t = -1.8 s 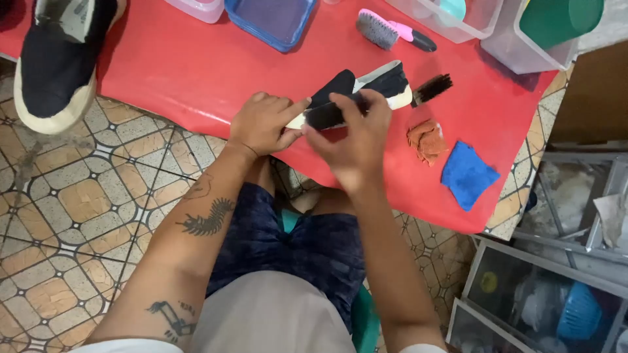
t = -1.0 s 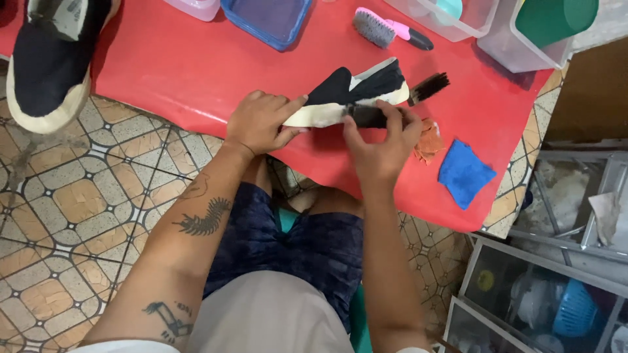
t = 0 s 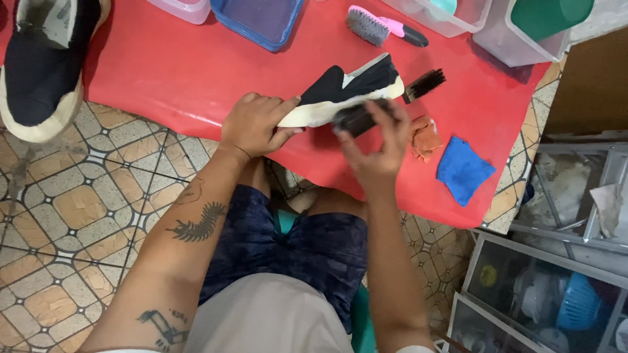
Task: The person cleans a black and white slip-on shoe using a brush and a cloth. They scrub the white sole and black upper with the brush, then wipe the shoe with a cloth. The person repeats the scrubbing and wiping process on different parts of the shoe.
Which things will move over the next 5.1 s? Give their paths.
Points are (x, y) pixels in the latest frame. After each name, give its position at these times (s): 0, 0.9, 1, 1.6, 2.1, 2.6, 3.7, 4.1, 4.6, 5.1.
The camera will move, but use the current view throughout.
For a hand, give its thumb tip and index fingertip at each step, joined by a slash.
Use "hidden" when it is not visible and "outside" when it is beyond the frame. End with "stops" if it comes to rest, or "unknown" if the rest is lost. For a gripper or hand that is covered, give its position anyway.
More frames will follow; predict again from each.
black oblong scrub brush: (363, 118) (353, 127) (337, 125) (346, 106) (340, 103) (312, 108) (408, 102) (400, 92) (388, 90) (396, 93)
right hand: (340, 129)/(369, 104) (324, 134)/(360, 117) (306, 137)/(342, 116) (315, 115)/(345, 90) (312, 113)/(336, 88) (286, 124)/(307, 95) (383, 105)/(413, 91) (373, 104)/(401, 78) (366, 107)/(386, 74) (373, 108)/(396, 80)

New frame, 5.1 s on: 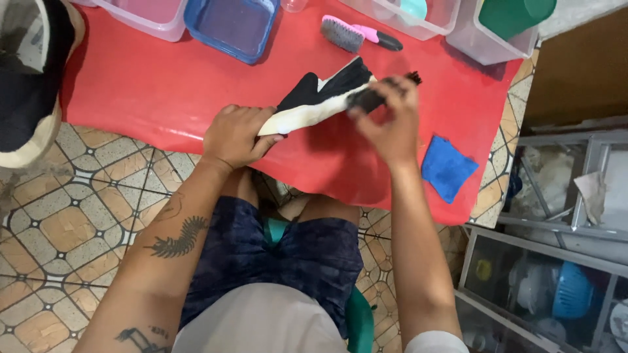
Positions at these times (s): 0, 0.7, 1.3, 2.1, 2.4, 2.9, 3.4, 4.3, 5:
black oblong scrub brush: (373, 97) (356, 98) (354, 97) (357, 99) (350, 105) (331, 108) (347, 103) (319, 116) (317, 110)
left hand: (283, 135)/(275, 110) (283, 135)/(276, 110) (283, 136)/(276, 110) (283, 135)/(276, 110) (284, 135)/(275, 110) (283, 136)/(276, 109) (283, 135)/(276, 109) (283, 139)/(276, 111) (282, 142)/(271, 122)
right hand: (352, 113)/(371, 85) (337, 117)/(355, 82) (335, 116)/(354, 82) (336, 112)/(359, 86) (329, 119)/(351, 92) (305, 122)/(330, 92) (319, 109)/(347, 86) (292, 136)/(318, 103) (289, 119)/(315, 94)

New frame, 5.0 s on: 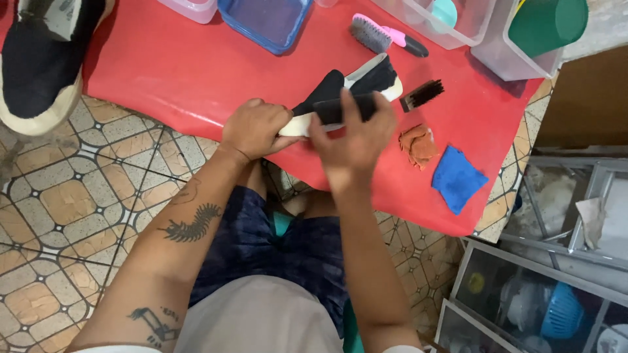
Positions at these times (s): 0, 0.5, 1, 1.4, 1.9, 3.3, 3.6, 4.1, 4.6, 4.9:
black oblong scrub brush: (344, 109) (330, 104) (395, 102) (321, 111) (382, 110) (421, 88) (425, 89) (396, 96) (419, 90) (395, 97)
right hand: (314, 115)/(345, 92) (302, 116)/(325, 87) (368, 104)/(403, 87) (290, 130)/(315, 96) (359, 120)/(388, 103) (404, 90)/(422, 72) (405, 92)/(425, 75) (378, 111)/(393, 86) (401, 94)/(421, 77) (368, 113)/(396, 89)

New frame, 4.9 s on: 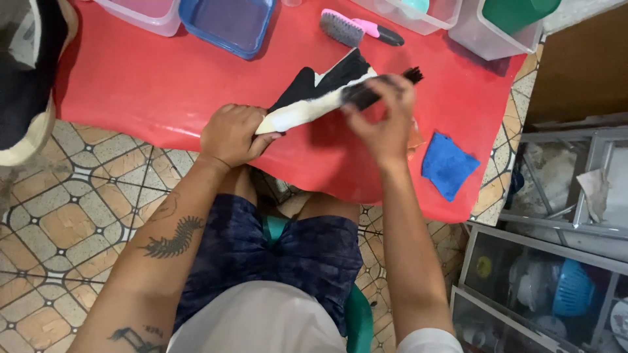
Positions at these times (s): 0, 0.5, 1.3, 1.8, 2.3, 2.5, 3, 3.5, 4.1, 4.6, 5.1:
black oblong scrub brush: (367, 92) (337, 99) (275, 125) (320, 110) (366, 140) (377, 150) stops
orange cloth: (413, 138) (413, 138) (413, 138) (413, 138) (413, 138) (413, 138) (409, 132) (406, 67) (380, 81) (351, 95) (310, 130)
right hand: (344, 111)/(368, 84) (316, 116)/(339, 87) (269, 140)/(282, 109) (321, 115)/(350, 96) (393, 143)/(379, 143) (404, 149)/(404, 151) (400, 137)/(407, 136) (393, 73)/(397, 58) (372, 100)/(372, 77) (354, 104)/(348, 90) (305, 131)/(304, 113)

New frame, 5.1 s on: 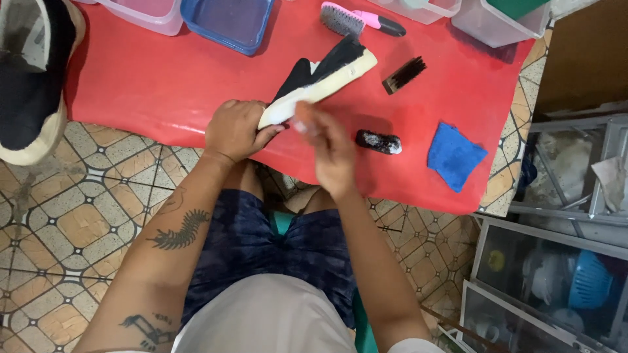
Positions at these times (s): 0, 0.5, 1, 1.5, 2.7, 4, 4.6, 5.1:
orange cloth: (308, 117) (347, 129) (364, 111) (380, 81) (371, 64) (281, 114) (375, 99) (372, 95)
right hand: (307, 124)/(306, 106) (367, 126)/(365, 117) (379, 98)/(389, 99) (368, 81)/(389, 71) (365, 75)/(369, 52) (282, 122)/(269, 115) (388, 93)/(390, 77) (369, 105)/(373, 70)

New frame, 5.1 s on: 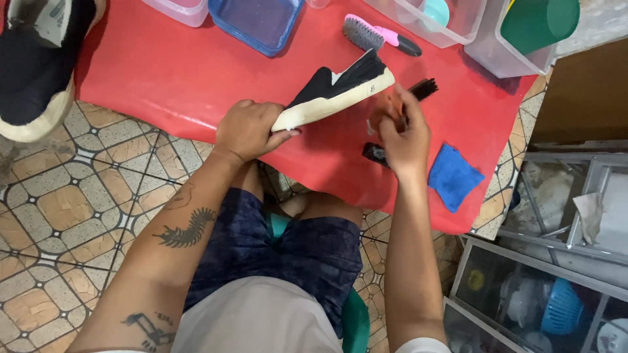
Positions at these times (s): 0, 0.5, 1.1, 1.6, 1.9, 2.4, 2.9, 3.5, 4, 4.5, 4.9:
black and white slip-on shoe: (332, 93) (332, 95) (332, 88) (334, 92) (331, 93) (332, 92) (333, 93) (334, 93) (336, 94) (336, 99) (324, 115)
black oblong scrub brush: (377, 154) (377, 154) (377, 154) (377, 154) (377, 154) (377, 154) (377, 154) (399, 159) (413, 174) (431, 230) (414, 251)
orange cloth: (388, 112) (340, 110) (325, 101) (322, 111) (321, 116) (319, 126) (424, 136) stops
left hand: (297, 133)/(284, 112) (294, 136)/(284, 114) (296, 133)/(284, 113) (284, 128)/(275, 119) (295, 131)/(282, 112) (296, 132)/(282, 114) (297, 134)/(286, 108) (296, 136)/(281, 112) (291, 134)/(280, 109) (287, 134)/(276, 114) (280, 153)/(269, 133)
right hand: (384, 121)/(393, 88) (339, 124)/(340, 112) (327, 120)/(320, 105) (289, 138)/(283, 132) (328, 147)/(329, 145) (317, 141)/(312, 138) (420, 148)/(433, 130) (387, 176)/(403, 154) (400, 177)/(407, 170) (433, 222)/(414, 205) (429, 232)/(408, 214)

